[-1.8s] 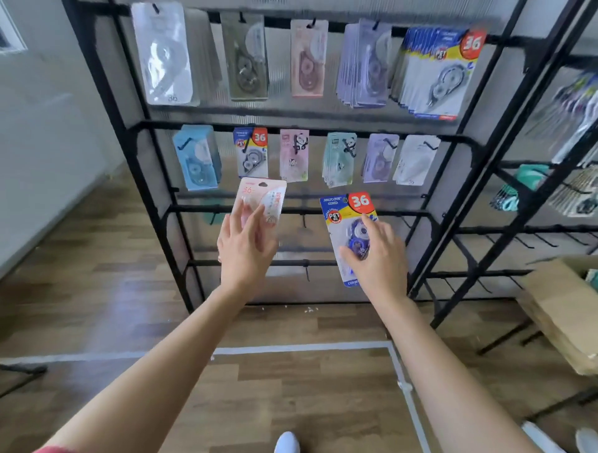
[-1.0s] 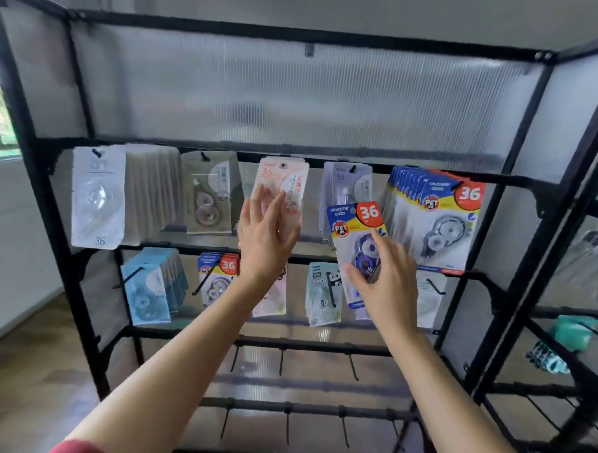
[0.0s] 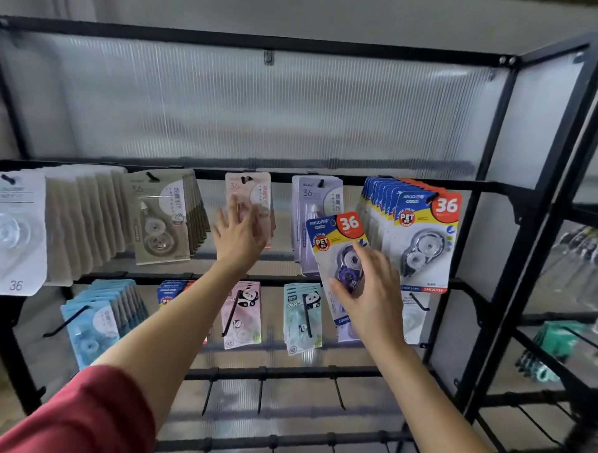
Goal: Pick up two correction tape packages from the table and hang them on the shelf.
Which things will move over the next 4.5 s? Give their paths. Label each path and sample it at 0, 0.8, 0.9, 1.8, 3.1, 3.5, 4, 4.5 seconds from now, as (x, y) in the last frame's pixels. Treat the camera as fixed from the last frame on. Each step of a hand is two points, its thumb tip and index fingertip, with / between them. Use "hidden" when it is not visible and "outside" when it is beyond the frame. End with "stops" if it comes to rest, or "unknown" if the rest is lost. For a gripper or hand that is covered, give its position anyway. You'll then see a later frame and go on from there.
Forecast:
blue and red correction tape package: (342, 265) (404, 320) (421, 314) (451, 250) (70, 403) (72, 391) (126, 348) (136, 321)
left hand: (265, 230)/(253, 201) (316, 314)/(299, 271) (328, 317)/(310, 274) (335, 318)/(317, 277) (88, 387)/(77, 337) (86, 394)/(80, 344) (112, 380)/(108, 332) (112, 376)/(107, 331)
right hand: (332, 279)/(354, 243) (390, 329)/(422, 289) (403, 322)/(437, 283) (428, 263)/(463, 231) (127, 405)/(162, 359) (124, 403)/(159, 360) (150, 363)/(181, 329) (160, 346)/(187, 310)

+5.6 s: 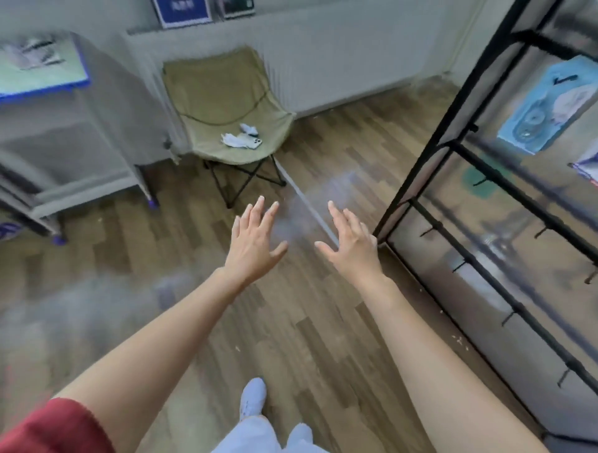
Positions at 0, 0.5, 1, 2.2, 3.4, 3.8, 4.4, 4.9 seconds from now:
pink correction tape package: hidden hidden (19, 59) (19, 59) (15, 59) (10, 62) (7, 66) (5, 59)
left hand: (286, 238)/(273, 198) (33, 272)/(3, 238) outside outside outside outside outside outside
right hand: (316, 239)/(332, 199) (84, 254)/(89, 211) outside outside (6, 65)/(22, 54) (2, 67)/(16, 59) (1, 72)/(11, 63) outside/(13, 59)

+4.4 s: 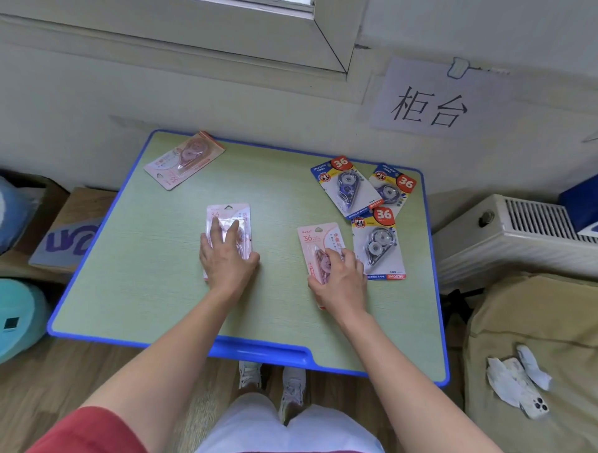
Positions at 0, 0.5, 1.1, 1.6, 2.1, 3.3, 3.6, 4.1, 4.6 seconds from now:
pink correction tape package: (228, 240) (245, 233) outside outside hidden hidden hidden hidden hidden
pink correction tape package: (324, 262) (339, 286) outside hidden hidden hidden hidden hidden hidden
left hand: (251, 254)/(234, 223) (258, 256)/(257, 216) outside outside unknown
right hand: (311, 273)/(328, 245) (318, 299)/(348, 279) outside unknown

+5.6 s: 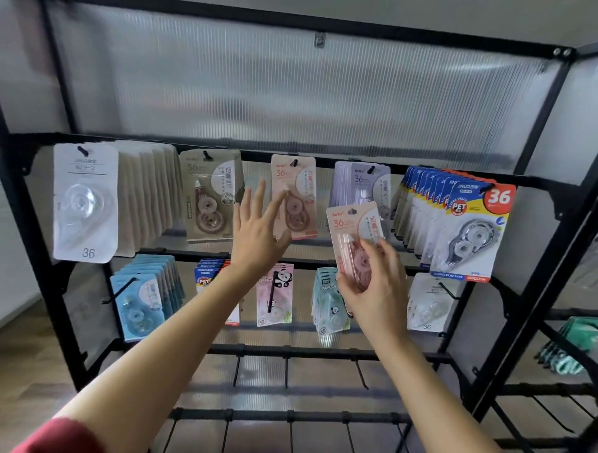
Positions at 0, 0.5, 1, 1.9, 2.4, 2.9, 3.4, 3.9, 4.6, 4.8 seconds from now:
pink correction tape package: (358, 250) (304, 198) (292, 197) (291, 206) hidden hidden hidden hidden hidden hidden
left hand: (288, 227)/(280, 186) (255, 229)/(241, 188) (254, 232)/(240, 191) (251, 353)/(240, 307) outside unknown
right hand: (339, 276)/(361, 245) (291, 219)/(312, 189) (278, 213)/(298, 185) (284, 341)/(296, 298) outside unknown

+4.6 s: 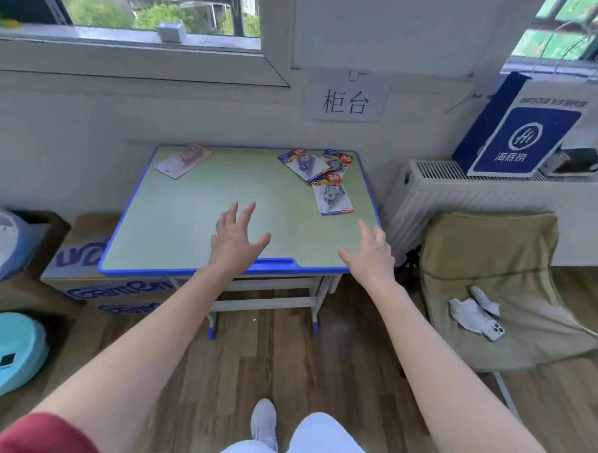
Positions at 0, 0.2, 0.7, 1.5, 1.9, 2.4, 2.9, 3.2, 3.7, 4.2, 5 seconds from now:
blue and red correction tape package: (305, 164) (305, 164) (305, 164) (302, 169) (290, 176) (279, 182) (284, 202) (308, 231) (383, 449) outside hidden
blue and red correction tape package: (332, 193) (332, 193) (330, 192) (332, 195) (332, 195) (329, 204) (336, 237) (360, 295) outside outside hidden
left hand: (266, 231)/(251, 200) (271, 207)/(258, 181) (303, 175)/(292, 158) (321, 162)/(293, 149) (311, 175)/(284, 156) (296, 185)/(279, 163) (294, 214)/(297, 186) (315, 249)/(326, 218) outside/(420, 441) outside unknown
right hand: (341, 247)/(363, 219) (331, 225)/(351, 201) (313, 205)/(335, 186) (322, 204)/(339, 184) (323, 205)/(340, 186) (319, 213)/(339, 193) (317, 244)/(351, 230) (336, 298)/(378, 293) outside unknown

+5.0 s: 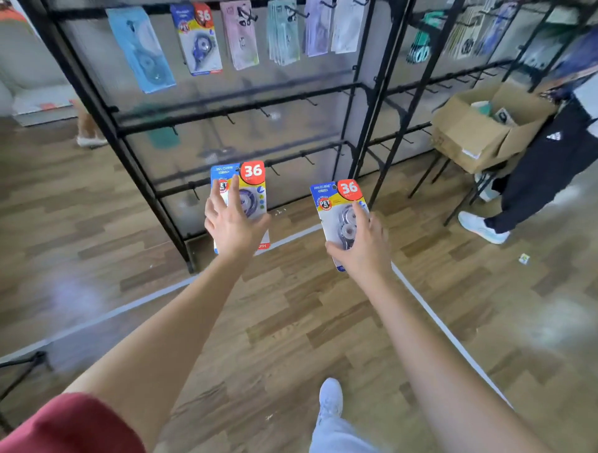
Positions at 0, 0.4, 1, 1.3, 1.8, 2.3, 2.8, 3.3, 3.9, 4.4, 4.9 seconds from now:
blue and red correction tape package: (240, 205) (258, 116) (226, 46) (222, 45) (213, 41) (202, 32) (198, 25) (198, 25) hidden hidden hidden
blue and red correction tape package: (343, 222) (339, 132) (296, 75) (292, 66) (284, 72) (267, 67) (228, 55) (218, 55) (205, 43) stops
left hand: (263, 214)/(234, 175) (274, 132)/(245, 99) (239, 62)/(219, 33) (235, 62)/(214, 34) (226, 56)/(202, 28) (216, 59)/(196, 23) (192, 69)/(167, 46) (179, 77)/(154, 56) (180, 79)/(156, 55) (190, 102)/(168, 82) (210, 207)/(177, 197)
right hand: (330, 243)/(355, 203) (331, 145)/(348, 111) (291, 88)/(300, 60) (290, 78)/(295, 48) (284, 85)/(288, 59) (261, 78)/(271, 50) (224, 74)/(237, 43) (212, 76)/(226, 45) (197, 58)/(210, 31) (217, 90)/(220, 64) (233, 185)/(217, 161)

